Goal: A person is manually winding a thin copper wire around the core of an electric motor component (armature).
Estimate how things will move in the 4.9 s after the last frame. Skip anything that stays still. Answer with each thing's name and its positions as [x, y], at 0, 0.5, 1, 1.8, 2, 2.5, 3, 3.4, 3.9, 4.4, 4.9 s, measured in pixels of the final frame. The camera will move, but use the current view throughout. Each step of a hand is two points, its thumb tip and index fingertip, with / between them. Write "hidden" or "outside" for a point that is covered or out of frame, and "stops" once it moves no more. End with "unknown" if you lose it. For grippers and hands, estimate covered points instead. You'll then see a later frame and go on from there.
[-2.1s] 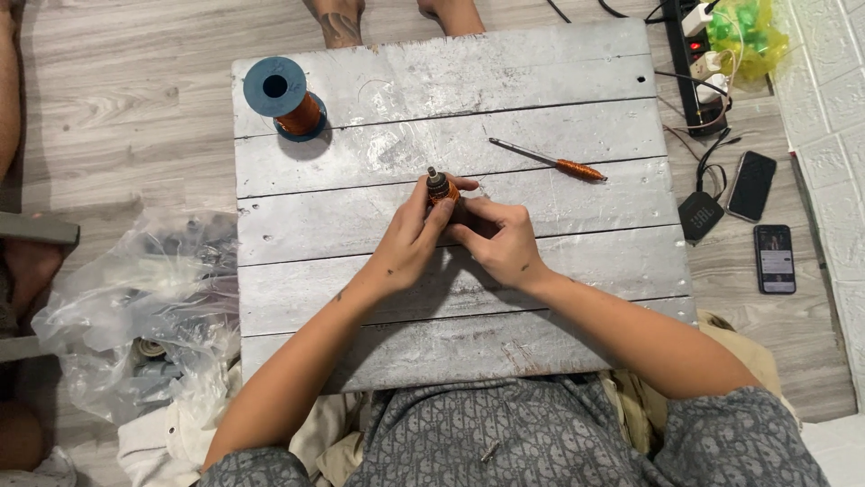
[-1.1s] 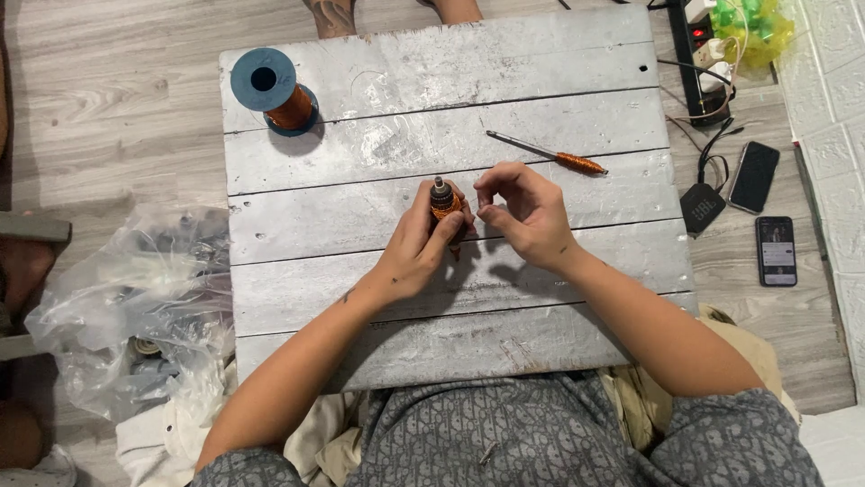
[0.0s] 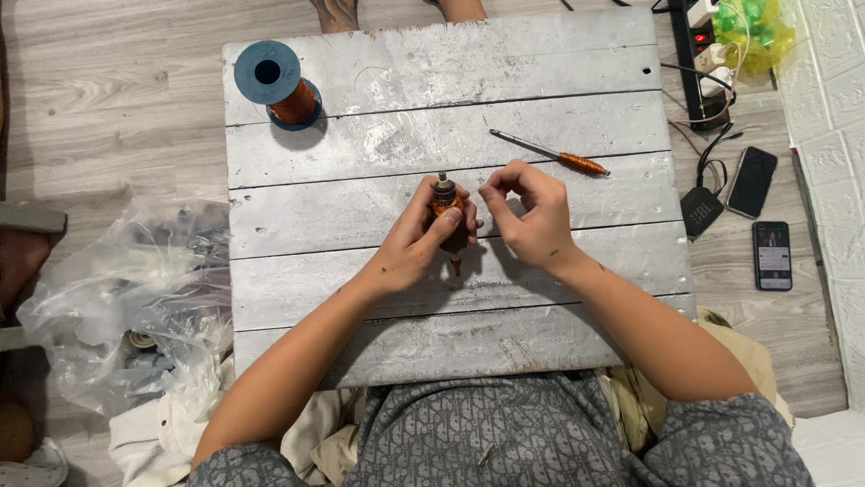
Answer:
motor armature with copper windings: [449, 216] [441, 212] [443, 204] [453, 190] [456, 191] [459, 196] [450, 195] [448, 196] [451, 190] [464, 176] [449, 177]
left hand: [454, 210]/[468, 198] [439, 201]/[456, 190] [452, 201]/[465, 187] [448, 182]/[470, 168] [450, 181]/[474, 166] [456, 190]/[475, 174] [440, 183]/[455, 173] [441, 175]/[458, 173] [431, 168]/[446, 167] [447, 155]/[460, 155] [434, 162]/[447, 154]
right hand: [483, 183]/[488, 191] [470, 207]/[463, 227] [452, 225]/[452, 234] [447, 212]/[454, 188] [447, 211]/[455, 184] [449, 217]/[457, 186] [437, 215]/[455, 184] [443, 208]/[455, 174] [446, 208]/[458, 165] [462, 194]/[466, 162] [459, 195]/[461, 164]

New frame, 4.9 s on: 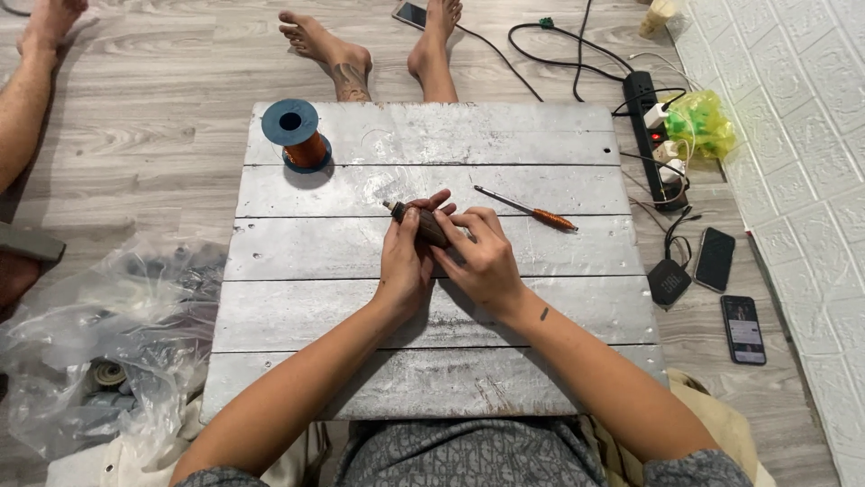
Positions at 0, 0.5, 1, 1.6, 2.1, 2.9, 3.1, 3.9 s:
motor armature with copper windings: [424, 225] [439, 229] [443, 221] [438, 229] [461, 217] [441, 221] [456, 239] [424, 252]
left hand: [411, 211]/[424, 205] [430, 212]/[440, 206] [473, 242]/[425, 200] [518, 353]/[493, 248] [502, 311]/[492, 258] [460, 228]/[438, 227] [472, 257]/[440, 239] [440, 265]/[444, 253]
right hand: [433, 243]/[435, 213] [436, 245]/[441, 211] [441, 235]/[451, 203] [443, 243]/[443, 207] [447, 230]/[459, 207] [471, 257]/[472, 250] [497, 196]/[477, 143] [506, 238]/[490, 242]

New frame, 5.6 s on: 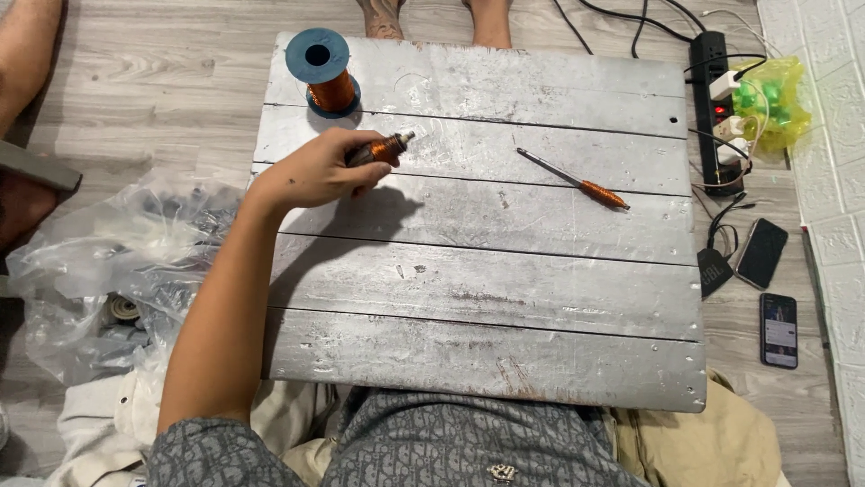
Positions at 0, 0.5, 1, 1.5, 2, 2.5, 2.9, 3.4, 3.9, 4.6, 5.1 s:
motor armature with copper windings: [368, 154] [334, 128] [406, 176] [446, 210] [402, 188] [301, 149] [154, 114] [217, 115] [309, 115] [481, 177] [477, 179]
thin copper wire strand: hidden hidden hidden [512, 207] [576, 188] [596, 193] [628, 159] hidden hidden [497, 199] [501, 203]
left hand: [385, 168]/[396, 168] [354, 144]/[358, 150] [418, 199]/[413, 188] [457, 233]/[438, 226] [422, 210]/[429, 193] [320, 165]/[330, 156] [172, 119]/[177, 135] [175, 103]/[177, 129] [330, 136]/[336, 94] [487, 196]/[481, 157] [479, 204]/[471, 174]

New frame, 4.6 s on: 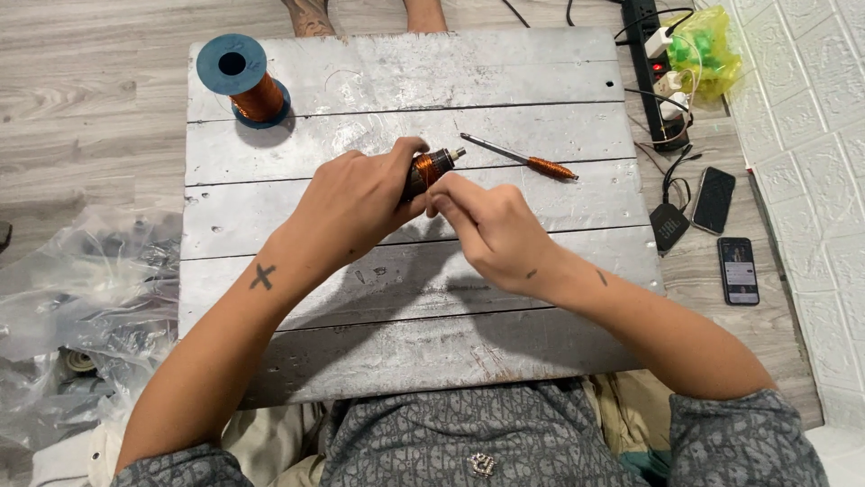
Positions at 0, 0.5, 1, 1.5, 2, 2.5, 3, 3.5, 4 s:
motor armature with copper windings: [419, 174] [412, 178] [424, 214] [412, 174] [422, 216] [391, 165] [412, 222] [385, 200] [384, 182]
thin copper wire strand: [432, 198] [441, 199] [599, 195] [436, 191] [429, 198] [419, 186] [416, 196] [424, 204] [412, 213]
left hand: [428, 193]/[415, 155] [419, 204]/[406, 174] [427, 237]/[407, 212] [427, 194]/[405, 187] [424, 235]/[405, 221] [403, 186]/[389, 183] [420, 238]/[401, 238] [401, 219]/[392, 219] [395, 197]/[377, 199]
right hand: [441, 192]/[424, 211] [450, 199]/[440, 225] [461, 196]/[458, 203] [450, 194]/[439, 221] [453, 190]/[457, 198] [432, 190]/[421, 207] [441, 186]/[436, 193] [422, 206]/[429, 220] [427, 224]/[425, 233]

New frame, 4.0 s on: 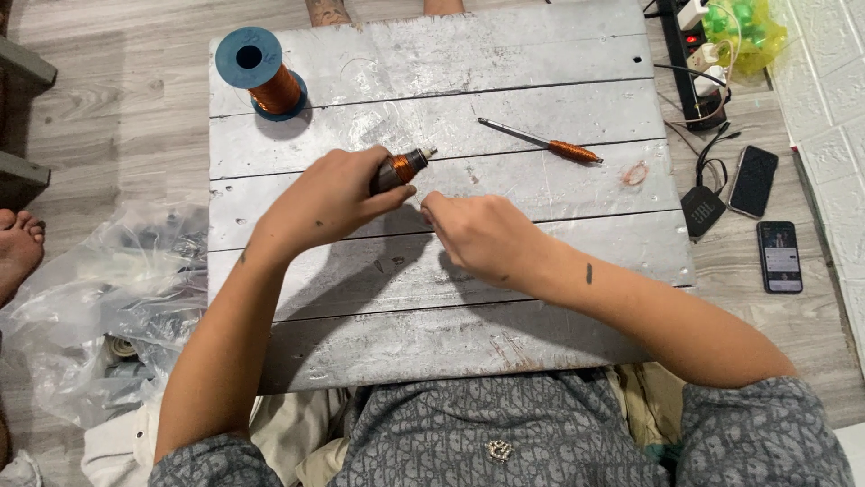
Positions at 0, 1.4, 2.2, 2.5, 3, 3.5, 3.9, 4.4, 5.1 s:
motor armature with copper windings: [393, 172] [391, 168] [394, 170] [394, 176] [415, 223] [393, 159] [395, 165] [374, 164] [391, 179]
thin copper wire strand: [422, 203] [416, 182] [413, 182] [425, 179] [418, 201] [416, 175] [432, 175] [455, 172] [437, 187]
left hand: [404, 187]/[387, 189] [403, 195]/[404, 203] [411, 180]/[391, 202] [409, 193]/[402, 205] [423, 241]/[399, 248] [408, 169]/[401, 190] [422, 170]/[409, 200] [397, 157]/[399, 183] [416, 173]/[425, 190]
right hand: [437, 213]/[436, 222] [423, 184]/[424, 207] [443, 194]/[438, 200] [431, 189]/[428, 214] [448, 187]/[444, 197] [442, 182]/[441, 188] [438, 180]/[437, 182] [467, 183]/[459, 149] [456, 183]/[452, 185]

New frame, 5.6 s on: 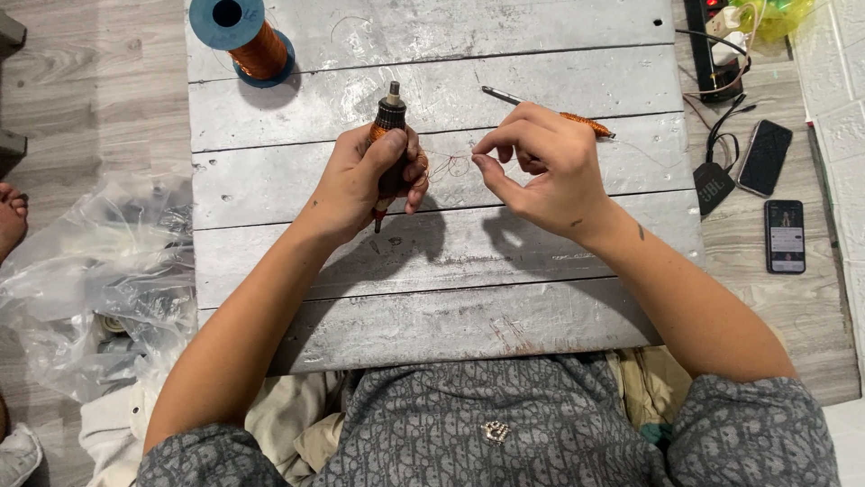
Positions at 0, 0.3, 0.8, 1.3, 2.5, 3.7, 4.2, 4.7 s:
motor armature with copper windings: [388, 146] [392, 151] [396, 155] [400, 159] [400, 162] [392, 156] [389, 152] [389, 149]
thin copper wire strand: [450, 162] [463, 161] [452, 177] [454, 182] [451, 179] [456, 176] [455, 165] [454, 150]
left hand: [404, 131]/[418, 156] [413, 137]/[423, 164] [416, 145]/[426, 169] [424, 156]/[431, 178] [431, 162]/[429, 181] [418, 150]/[425, 167] [406, 136]/[419, 156] [402, 125]/[416, 147]
right hand: [479, 149]/[479, 152] [494, 149]/[495, 152] [465, 176]/[463, 162] [477, 162]/[475, 172] [462, 181]/[469, 169] [460, 178]/[471, 177] [465, 163]/[471, 161] [448, 192]/[449, 187]

